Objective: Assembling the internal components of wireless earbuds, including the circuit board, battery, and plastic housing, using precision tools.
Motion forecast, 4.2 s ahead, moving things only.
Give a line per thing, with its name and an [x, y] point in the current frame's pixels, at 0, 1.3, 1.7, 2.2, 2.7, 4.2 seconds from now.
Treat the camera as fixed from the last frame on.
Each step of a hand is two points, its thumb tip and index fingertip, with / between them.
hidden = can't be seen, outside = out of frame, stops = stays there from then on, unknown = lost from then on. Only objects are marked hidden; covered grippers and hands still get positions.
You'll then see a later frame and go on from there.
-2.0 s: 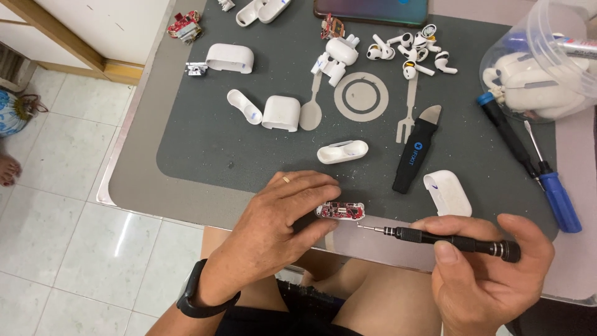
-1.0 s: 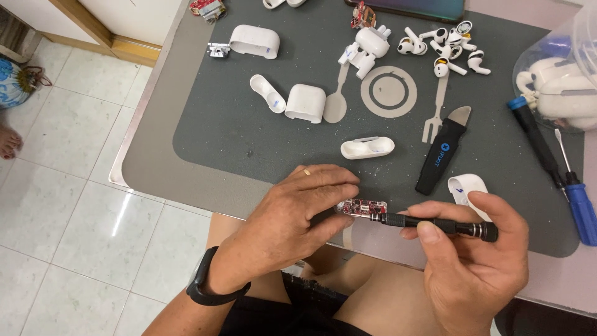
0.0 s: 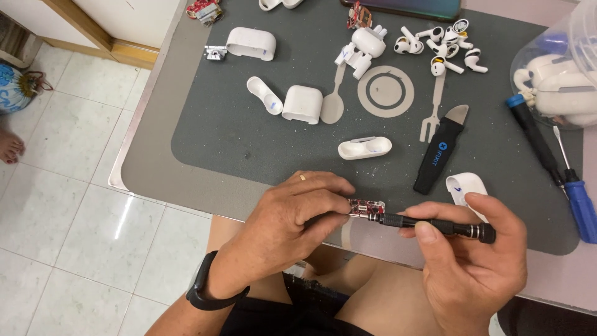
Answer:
black precision screwdriver: [422, 224] [420, 220] [422, 225] [417, 229] [409, 231] [410, 226]
left hand: [348, 216]/[348, 213] [348, 215]/[348, 217] [346, 216]/[343, 223] [347, 219]/[347, 219] [348, 219]/[348, 218] [342, 220]/[347, 227]
right hand: [425, 224]/[470, 197] [426, 212]/[454, 197] [429, 214]/[458, 203] [425, 223]/[453, 209] [411, 223]/[442, 202] [416, 218]/[428, 189]

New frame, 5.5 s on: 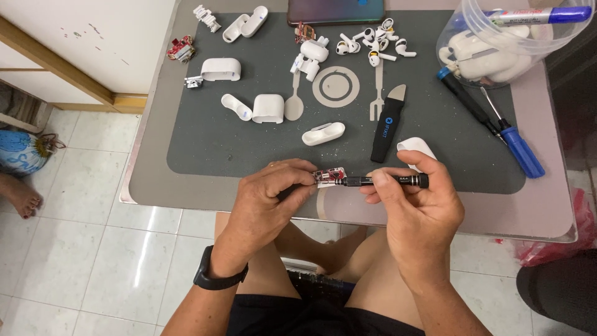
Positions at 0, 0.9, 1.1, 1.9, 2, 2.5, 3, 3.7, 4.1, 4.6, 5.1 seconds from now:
black precision screwdriver: [371, 181] [367, 178] [367, 178] [366, 182] [367, 183] [366, 184] [361, 182] [363, 180] [378, 179] [383, 181] [388, 178]
left hand: [313, 187]/[316, 187] [313, 192]/[311, 160] [312, 191]/[311, 161] [310, 189]/[315, 177] [310, 189]/[316, 176] [305, 196]/[310, 175] [309, 193]/[309, 178] [313, 189]/[314, 179] [310, 190]/[312, 178] [313, 188]/[314, 179] [298, 197]/[298, 173]
right hand: [379, 173]/[397, 155] [377, 161]/[396, 148] [375, 162]/[396, 148] [374, 173]/[396, 153] [376, 174]/[399, 153] [371, 175]/[397, 155] [366, 173]/[390, 152] [365, 171]/[389, 150] [386, 167]/[411, 148] [393, 170]/[416, 151] [397, 166]/[420, 147]

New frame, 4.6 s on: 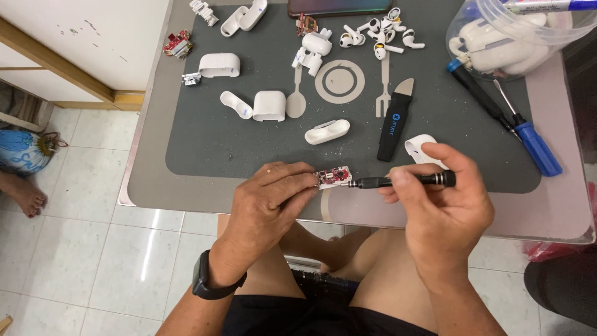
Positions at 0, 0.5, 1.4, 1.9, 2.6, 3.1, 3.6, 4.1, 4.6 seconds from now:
black precision screwdriver: [390, 182] [396, 178] [403, 169] [395, 192] [361, 216] [366, 185] [356, 192] [339, 213] hidden
red circuit board on white inner housing: [331, 177] [328, 177] [311, 185] [315, 184] [316, 186] [311, 191] [306, 193] [307, 191] [304, 183]
left hand: [316, 189]/[317, 180] [301, 198]/[300, 174] [307, 191]/[304, 179] [316, 195]/[306, 179] [313, 195]/[308, 183] [315, 205]/[302, 187] [306, 205]/[303, 188] [309, 205]/[303, 187] [304, 194]/[299, 173]
right hand: [400, 170]/[425, 149] [404, 166]/[430, 145] [416, 157]/[438, 137] [409, 182]/[443, 159] [353, 210]/[380, 198] [367, 165]/[387, 131] [353, 177]/[379, 142] [327, 205]/[334, 183] [386, 265]/[399, 258]

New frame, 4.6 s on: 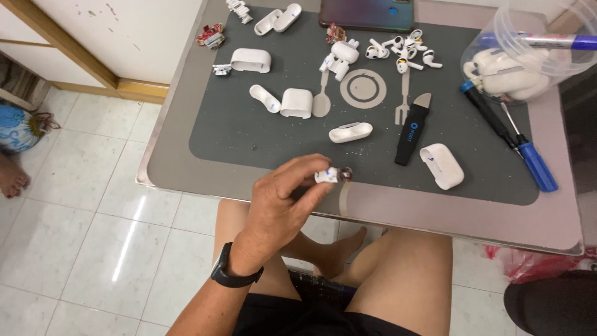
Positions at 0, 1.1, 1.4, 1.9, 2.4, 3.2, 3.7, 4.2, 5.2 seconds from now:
black precision screwdriver: hidden [424, 209] [404, 183] [381, 167] stops
left hand: [334, 183]/[332, 163] [364, 231]/[359, 207] [322, 195]/[305, 150] [322, 182]/[319, 147] [319, 183]/[314, 155] [321, 184]/[317, 171] [323, 183]/[319, 167] [323, 182]/[319, 167] [323, 184]/[323, 172]
right hand: [417, 250]/[429, 245] [444, 196]/[462, 169] [420, 172]/[435, 150] [392, 156]/[406, 134] [388, 159]/[403, 137] [388, 159]/[403, 137] [388, 160]/[403, 137] [387, 165]/[407, 135] [386, 165]/[407, 135]

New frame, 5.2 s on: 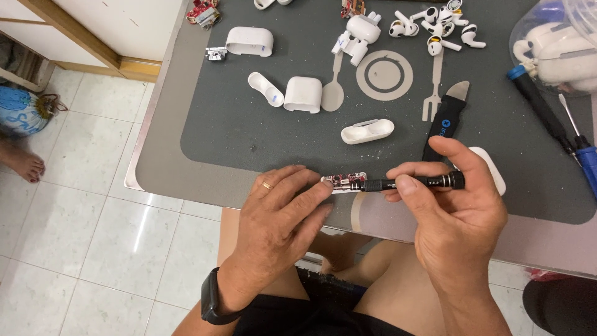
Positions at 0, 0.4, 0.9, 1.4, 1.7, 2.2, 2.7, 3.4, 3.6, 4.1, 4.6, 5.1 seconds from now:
black precision screwdriver: [396, 184] [406, 183] [416, 195] [394, 193] [388, 193] [387, 191] [388, 193] [391, 193] [392, 192] [382, 194] [373, 180] [353, 189]
red circuit board on white inner housing: [343, 183] [343, 183] [343, 185] [341, 185] [340, 185] [339, 184] [341, 183] [342, 184] [342, 184] [341, 183] [339, 185] [328, 184]
right hand: [403, 177]/[433, 141] [418, 177]/[450, 145] [425, 175]/[468, 148] [388, 178]/[424, 149] [385, 177]/[416, 149] [386, 173]/[412, 150] [383, 175]/[409, 151] [387, 176]/[411, 150] [388, 176]/[412, 150] [370, 184]/[389, 156] [368, 167]/[377, 131] [328, 180]/[338, 159]

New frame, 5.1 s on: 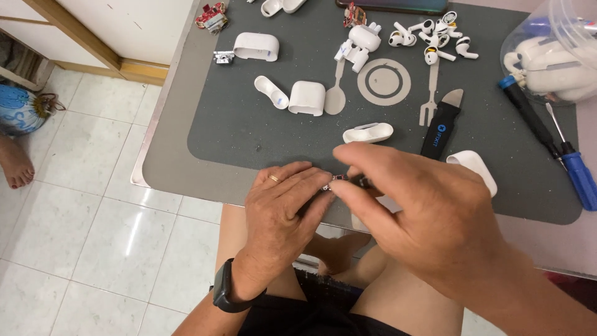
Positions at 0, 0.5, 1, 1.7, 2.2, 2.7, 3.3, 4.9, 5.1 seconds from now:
black precision screwdriver: [362, 183] [356, 178] [347, 180] [335, 184] [335, 178] [341, 176] [340, 178] hidden hidden
red circuit board on white inner housing: [334, 181] [325, 188] [324, 190] [324, 193] [326, 193] [331, 192] [333, 191] [343, 179] [344, 175]
left hand: [332, 186]/[329, 180] [332, 184]/[329, 179] [319, 183]/[319, 197] [321, 186]/[319, 190] [320, 187]/[325, 184] [323, 189]/[324, 185] [323, 190]/[325, 185] [329, 182]/[333, 172] [328, 177]/[334, 169]
right hand: [338, 174]/[349, 154] [328, 180]/[365, 175] [328, 176]/[292, 176] [303, 175]/[315, 163] [312, 167]/[307, 146] [330, 176]/[302, 134] [338, 168]/[306, 131] unknown

